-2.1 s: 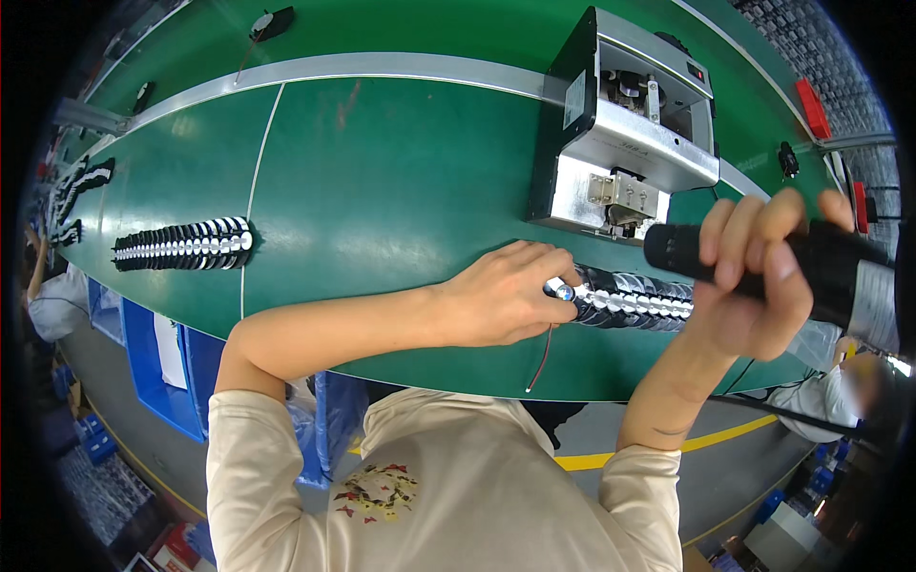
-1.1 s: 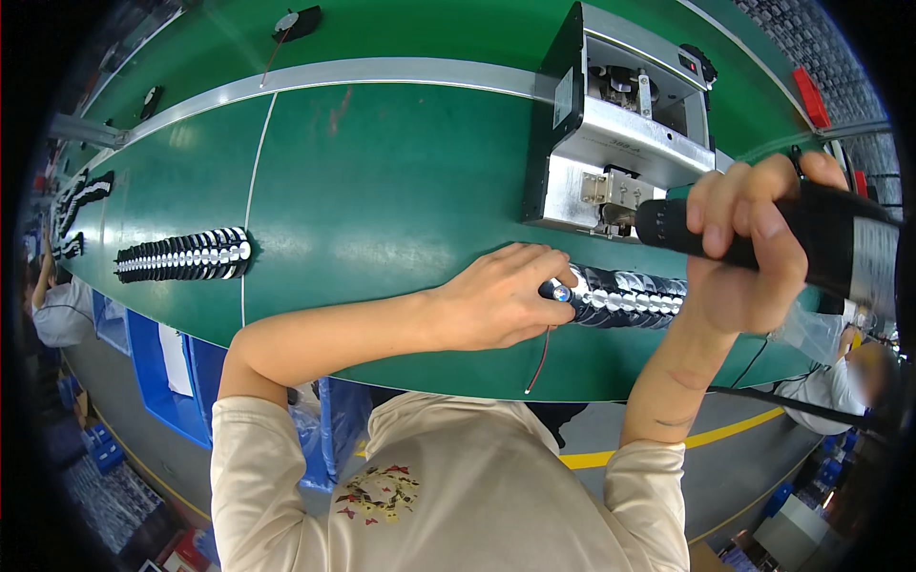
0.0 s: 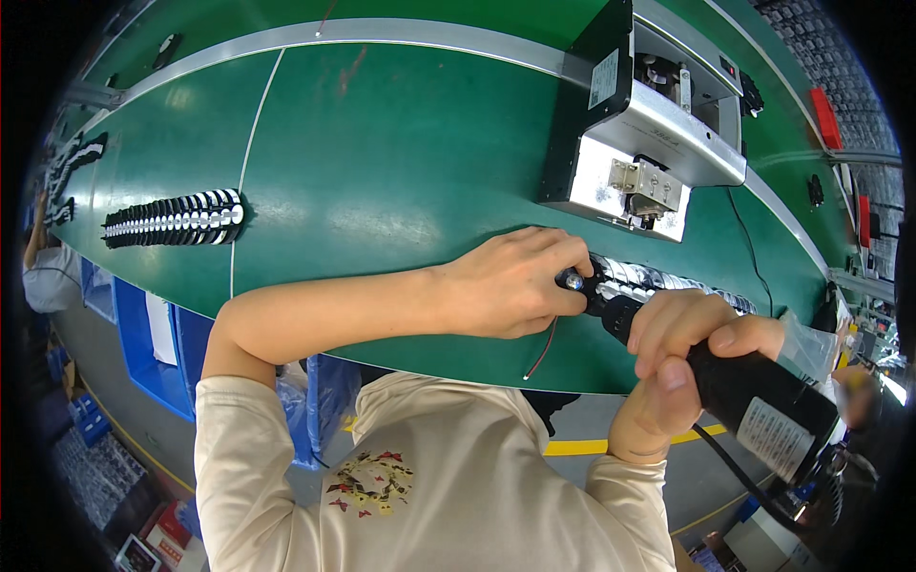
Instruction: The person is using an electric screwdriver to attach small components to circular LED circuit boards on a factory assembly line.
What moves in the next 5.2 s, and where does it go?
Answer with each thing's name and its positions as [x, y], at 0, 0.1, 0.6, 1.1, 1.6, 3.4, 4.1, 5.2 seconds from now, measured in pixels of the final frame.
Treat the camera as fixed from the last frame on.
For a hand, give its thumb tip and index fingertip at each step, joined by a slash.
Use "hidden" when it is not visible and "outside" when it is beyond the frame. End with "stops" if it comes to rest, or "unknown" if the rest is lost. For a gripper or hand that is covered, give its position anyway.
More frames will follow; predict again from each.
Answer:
black electric screwdriver: [723, 379] [712, 383] [798, 384] [796, 367] [800, 369] [812, 248] [768, 322] [804, 222]
black round module with wire: [568, 280] [569, 282] [532, 288] [558, 4] stops
black round module with wire: outside outside outside outside [381, 10] [579, 283] [570, 280] [572, 284]
left hand: [551, 314]/[571, 308] [550, 315]/[571, 308] [508, 304]/[551, 289] outside [361, 36]/outside [553, 312]/[563, 307] stops
right hand: [665, 358]/[731, 329] [649, 363]/[716, 341] [798, 406]/[863, 341] [764, 367]/[824, 307] [772, 365]/[828, 310] [810, 239]/[850, 157] [731, 325]/[790, 249] [788, 198]/[818, 123]

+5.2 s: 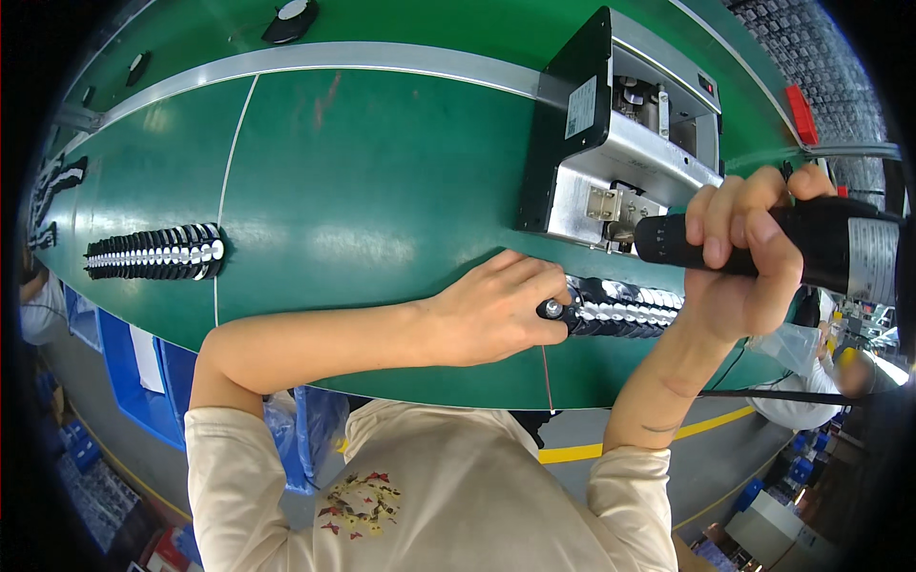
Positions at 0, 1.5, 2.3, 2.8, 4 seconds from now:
black electric screwdriver: [780, 245] [778, 406] [777, 377] [783, 384] [765, 369]
black round module with wire: [551, 309] [446, 288] [534, 17] stops
black round module with wire: [291, 20] [291, 20] [291, 20] [291, 20] [392, 67]
round black circuit board: hidden [530, 328] [534, 325] [542, 313] hidden
left hand: [533, 338]/[548, 331] [422, 301]/[466, 278] [492, 291]/[487, 223] [529, 336]/[554, 292] [390, 80]/[381, 49]
right hand: [764, 223]/[797, 145] [766, 420]/[833, 369] [750, 378]/[819, 319] [744, 382]/[807, 310] [725, 371]/[786, 327]

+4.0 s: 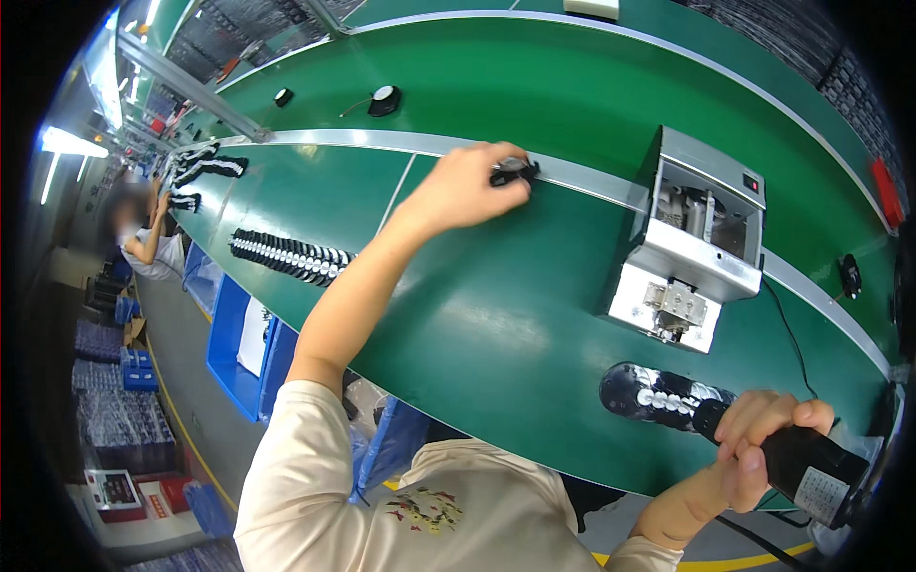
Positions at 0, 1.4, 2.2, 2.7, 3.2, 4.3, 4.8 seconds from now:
black electric screwdriver: [780, 452] [809, 434] [795, 438] [797, 435] [785, 347] [761, 395] [738, 402]
black round module with wire: [512, 173] [497, 334] [592, 382] [608, 389] [615, 389] stops
left hand: [515, 180]/[510, 152] [521, 308]/[518, 306] [591, 411]/[615, 407] [598, 412]/[618, 408] [601, 411]/[610, 403] stops
right hand: [741, 452]/[806, 410] [760, 421]/[816, 364] [773, 438]/[819, 384] [775, 440]/[835, 368] [791, 336]/[822, 251] [741, 376]/[784, 304] [679, 392]/[732, 357]

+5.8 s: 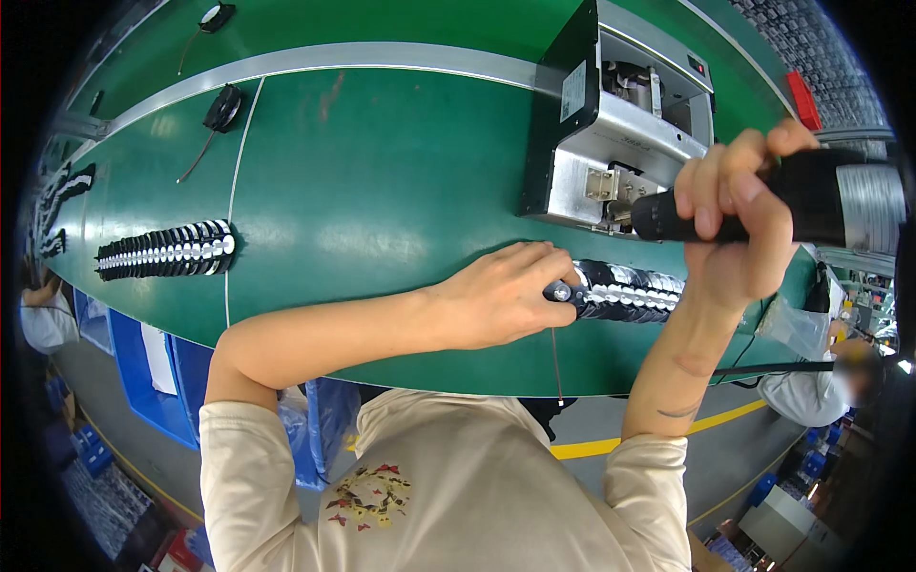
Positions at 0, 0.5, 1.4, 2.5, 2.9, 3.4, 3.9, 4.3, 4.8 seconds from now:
black electric screwdriver: [773, 203] [731, 338] [811, 370] [793, 334] [787, 329] [781, 351] [789, 356] [787, 354] [795, 349]
black round module with wire: [558, 292] [559, 291] [563, 300] outside outside stops
black round module with wire: [216, 16] [216, 16] [216, 16] [216, 16] outside [421, 144] [408, 186] [556, 289] [570, 291]
left hand: [544, 316]/[554, 313] [548, 321]/[556, 313] [532, 317]/[573, 272] [450, 0]/outside outside [383, 103]/[385, 126] [403, 227]/[413, 203] [548, 325]/[567, 313] [556, 323]/[578, 312]
right hand: [749, 188]/[772, 113] [684, 336]/[740, 283] [815, 383]/[860, 325] [764, 331]/[791, 284] [753, 329]/[784, 284] [736, 348]/[781, 304] [742, 354]/[789, 304] [745, 364]/[796, 304] [761, 360]/[807, 297]

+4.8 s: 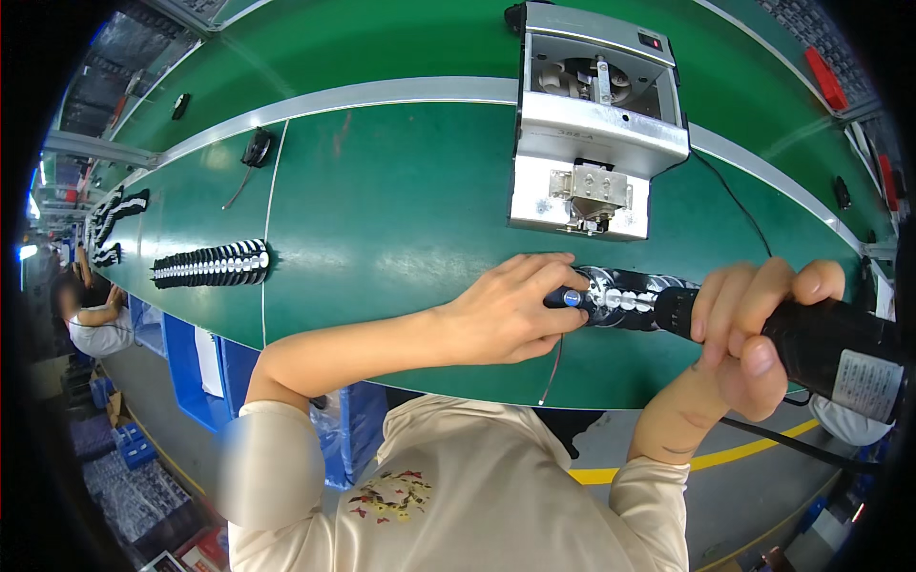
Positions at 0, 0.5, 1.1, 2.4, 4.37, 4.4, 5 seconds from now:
black electric screwdriver: [790, 339] [758, 193] [713, 297] [727, 181] [785, 356] [786, 352] [769, 310]
black round module with wire: [567, 297] [556, 296] [561, 297] [574, 300] [493, 18] stops
black round module with wire: [180, 106] [180, 106] [180, 106] [180, 106] [180, 106] [180, 106] [264, 60]
left hand: [557, 331]/[577, 319] [550, 329]/[561, 321] [550, 331]/[564, 323] [553, 330]/[567, 321] [357, 85]/[356, 57] [328, 74]/[325, 52] [274, 62]/[260, 68]
right hand: [745, 356]/[801, 268] [722, 164]/[747, 65] [674, 300]/[723, 210] [699, 157]/[718, 65] [755, 352]/[825, 268] [750, 348]/[818, 267] [724, 318]/[780, 256]

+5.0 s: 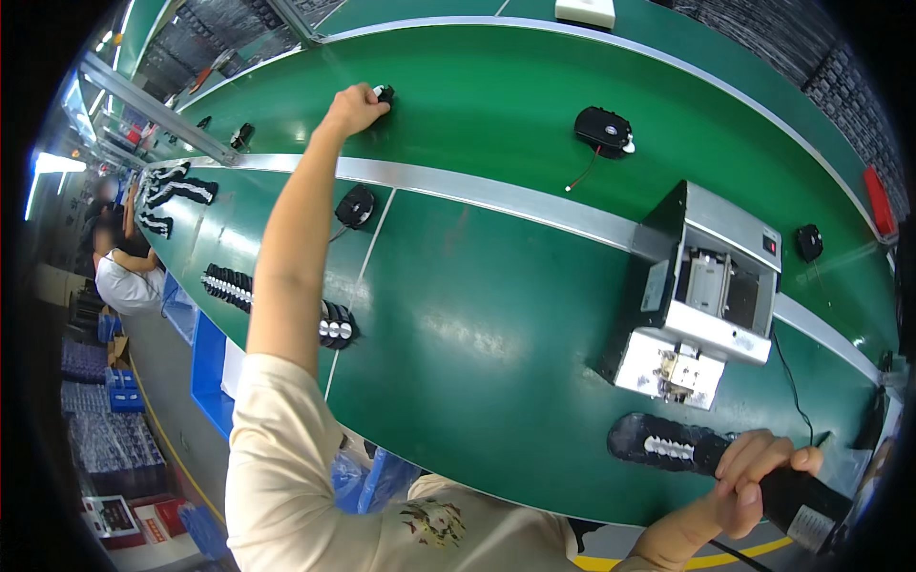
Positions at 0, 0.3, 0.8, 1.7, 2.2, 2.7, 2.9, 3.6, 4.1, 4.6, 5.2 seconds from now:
black electric screwdriver: [776, 490] [774, 491] [781, 492] [773, 498] [775, 495] [786, 470] [792, 435] [749, 486] [733, 477] [766, 488] [776, 421]
black round module with wire: [381, 99] [454, 194] [558, 421] [628, 448] [636, 447] [631, 443] [619, 439] stops
left hand: [388, 102]/[371, 103] [451, 145]/[437, 154] [510, 373]/[524, 364] [600, 460]/[625, 454] [603, 459]/[632, 455] [612, 460]/[620, 453] [604, 458]/[613, 452] stops
right hand: [744, 491]/[798, 453] [741, 485]/[801, 444] [746, 485]/[801, 433] [737, 494]/[796, 437] [739, 496]/[789, 446] [787, 466]/[851, 392] [785, 418]/[838, 328] [732, 473]/[767, 436] [689, 460]/[738, 430] [755, 481]/[818, 424] [758, 402]/[800, 343]

